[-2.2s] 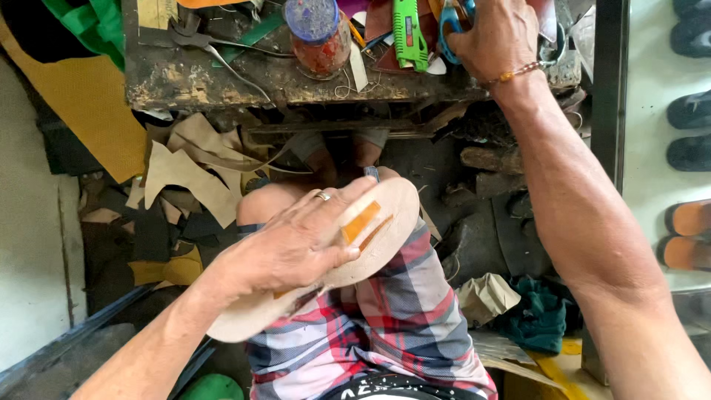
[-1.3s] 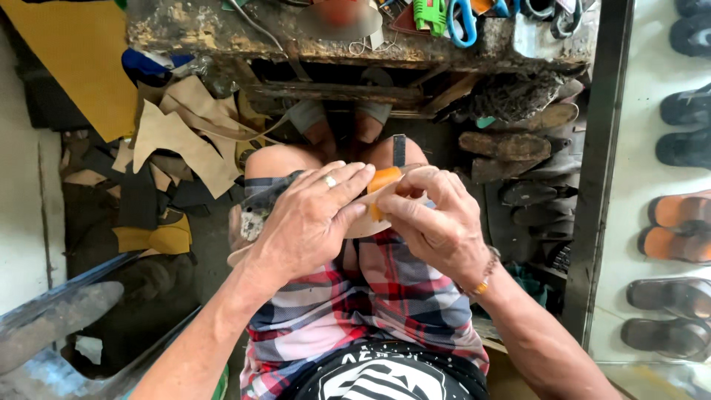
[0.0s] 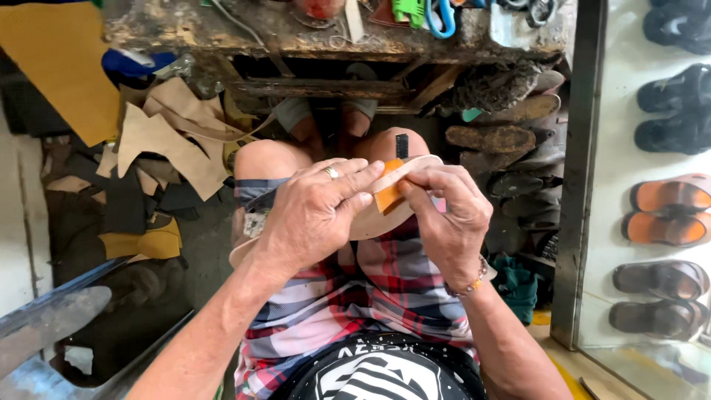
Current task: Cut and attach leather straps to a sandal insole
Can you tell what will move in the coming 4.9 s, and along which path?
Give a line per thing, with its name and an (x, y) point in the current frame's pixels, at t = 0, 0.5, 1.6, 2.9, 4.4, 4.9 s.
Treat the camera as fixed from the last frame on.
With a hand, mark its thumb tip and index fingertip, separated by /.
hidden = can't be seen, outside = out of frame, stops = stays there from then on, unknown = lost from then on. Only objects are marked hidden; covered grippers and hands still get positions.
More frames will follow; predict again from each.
tan sandal insole with orange straps on a shoe last: (347, 218) (331, 220) (303, 202) (320, 195) (339, 261) (342, 261)
left hand: (372, 197)/(386, 168) (372, 215)/(369, 174) (324, 126)/(323, 154) (306, 233)/(300, 215) (387, 330)/(386, 306) (360, 322)/(364, 322)
right hand: (402, 183)/(411, 177) outside (362, 74)/(368, 64) (404, 127)/(400, 137) (414, 322)/(414, 309) (399, 328)/(406, 317)

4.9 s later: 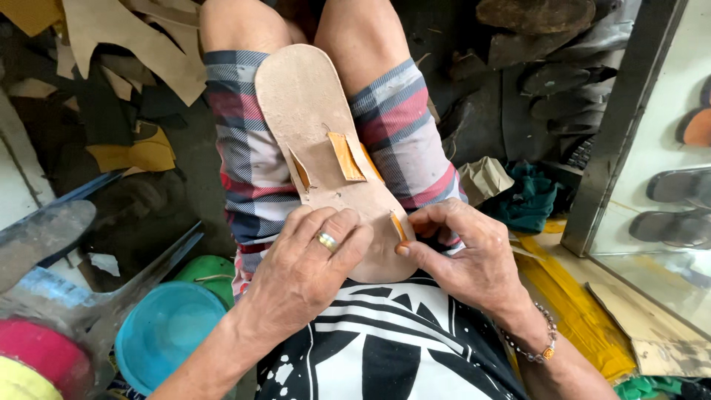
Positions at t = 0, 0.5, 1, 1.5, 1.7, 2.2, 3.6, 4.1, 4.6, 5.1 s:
left hand: (353, 239)/(359, 238) (385, 229)/(389, 219) (364, 243)/(366, 228) (390, 235)/(389, 249) (390, 234)/(388, 251) (381, 236)/(383, 244) (380, 229)/(377, 242) (387, 235)/(381, 254) (383, 235)/(378, 247) (410, 238)/(401, 237)
right hand: (402, 243)/(410, 231) (409, 236)/(410, 228) (404, 241)/(407, 229) (402, 242)/(407, 230) (402, 243)/(409, 232) (410, 223)/(408, 225) (405, 215)/(407, 221) (401, 241)/(406, 233) (415, 224)/(414, 218) (413, 233)/(414, 230)

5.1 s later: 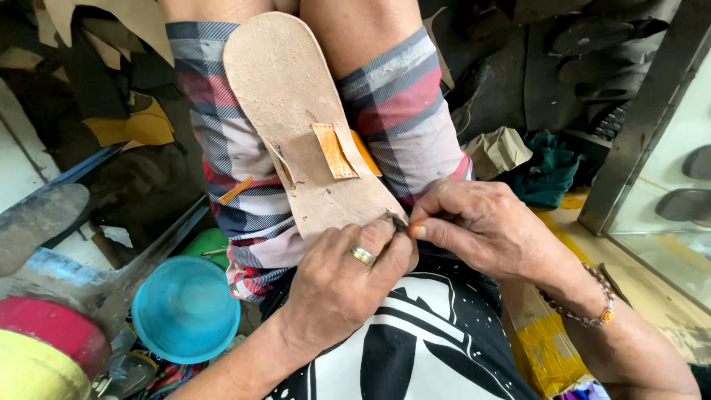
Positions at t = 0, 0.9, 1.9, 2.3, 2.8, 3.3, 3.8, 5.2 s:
tan sandal insole with orange straps on a shoe last: (313, 146) (309, 146) (312, 146) (311, 148) (315, 145) (321, 159) (328, 164) (324, 153)
left hand: (409, 241)/(400, 240) (398, 250)/(398, 246) (384, 227)/(374, 217) (387, 230)/(369, 230) (395, 240)/(376, 239) (397, 237)/(382, 238) (412, 233)/(388, 228) (381, 218)/(371, 220)
right hand: (414, 233)/(416, 227) (417, 229)/(417, 227) (404, 226)/(414, 227) (406, 230)/(418, 229) (409, 247)/(413, 239) (418, 238)/(424, 237) (443, 204)/(443, 197) (508, 259)/(512, 215)

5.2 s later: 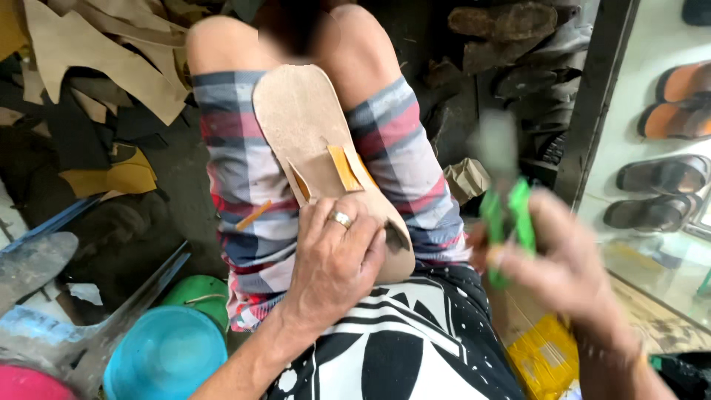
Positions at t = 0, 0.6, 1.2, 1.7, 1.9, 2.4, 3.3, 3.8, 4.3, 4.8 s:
green utility knife: (505, 211) (444, 275) (429, 269) (429, 271) (430, 272) (433, 278) (432, 276) (433, 271) (437, 269) (438, 277)
left hand: (381, 226)/(372, 229) (378, 228)/(370, 232) (375, 231)/(368, 238) (374, 232)/(372, 235) (373, 232)/(372, 235) (372, 235)/(366, 240) (370, 234)/(362, 242) (371, 234)/(366, 244) (372, 239)/(365, 249) (373, 241)/(366, 250)
right hand: (489, 249)/(487, 215) (449, 310)/(442, 254) (445, 317)/(434, 266) (448, 319)/(435, 268) (449, 321)/(435, 268) (453, 329)/(437, 278) (447, 324)/(440, 275) (445, 312)/(438, 261) (449, 307)/(442, 259) (457, 318)/(446, 274)

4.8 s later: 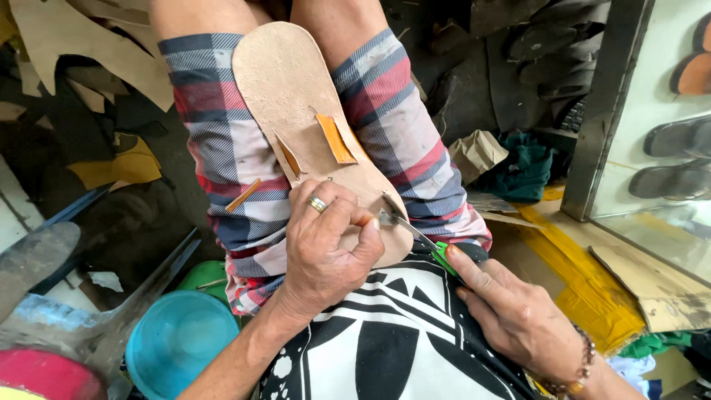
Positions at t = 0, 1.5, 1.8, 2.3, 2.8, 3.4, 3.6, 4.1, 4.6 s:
tan sandal insole with orange straps on a shoe last: (317, 146) (334, 163) (334, 163) (334, 163) (334, 163) (334, 159) (330, 159) (209, 90) (175, 110)
green utility knife: (442, 254) (557, 127) outside outside hidden hidden hidden hidden hidden
small grey leather offcut: (386, 219) (119, 178) (181, 199) hidden hidden hidden hidden hidden hidden
left hand: (365, 217)/(357, 227) (102, 195)/(118, 203) (173, 216)/(183, 224) (217, 225)/(236, 231) (290, 229)/(296, 239) (323, 226)/(323, 194) (340, 215)/(326, 175) (198, 219)/(174, 156) (50, 194)/(169, 129)
right hand: (464, 297)/(451, 251) (524, 162)/(567, 78) outside outside outside (389, 194)/(386, 186) (388, 194)/(385, 186) (299, 188)/(307, 166) (255, 143)/(258, 127)

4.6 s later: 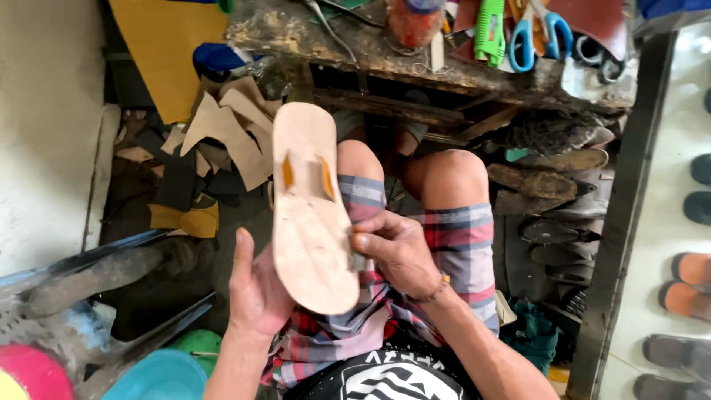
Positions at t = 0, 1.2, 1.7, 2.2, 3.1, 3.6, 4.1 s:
tan sandal insole with orange straps on a shoe last: (311, 207) (316, 202) (311, 195) (319, 211) (321, 209) (332, 213) (332, 213)
blue jar lid: (423, 3) outside outside (405, 22) (413, 37) stops
left hand: (247, 233)/(307, 217) (294, 182)/(283, 168) (294, 170)/(279, 156) (293, 173)/(325, 168) (296, 167)/(326, 166) (303, 177)/(309, 185) (303, 180)/(304, 191)
right hand: (354, 242)/(359, 233) (399, 9)/outside (406, 15)/outside (405, 29)/(411, 10) (437, 4)/outside (464, 43)/outside (465, 38)/(455, 20)

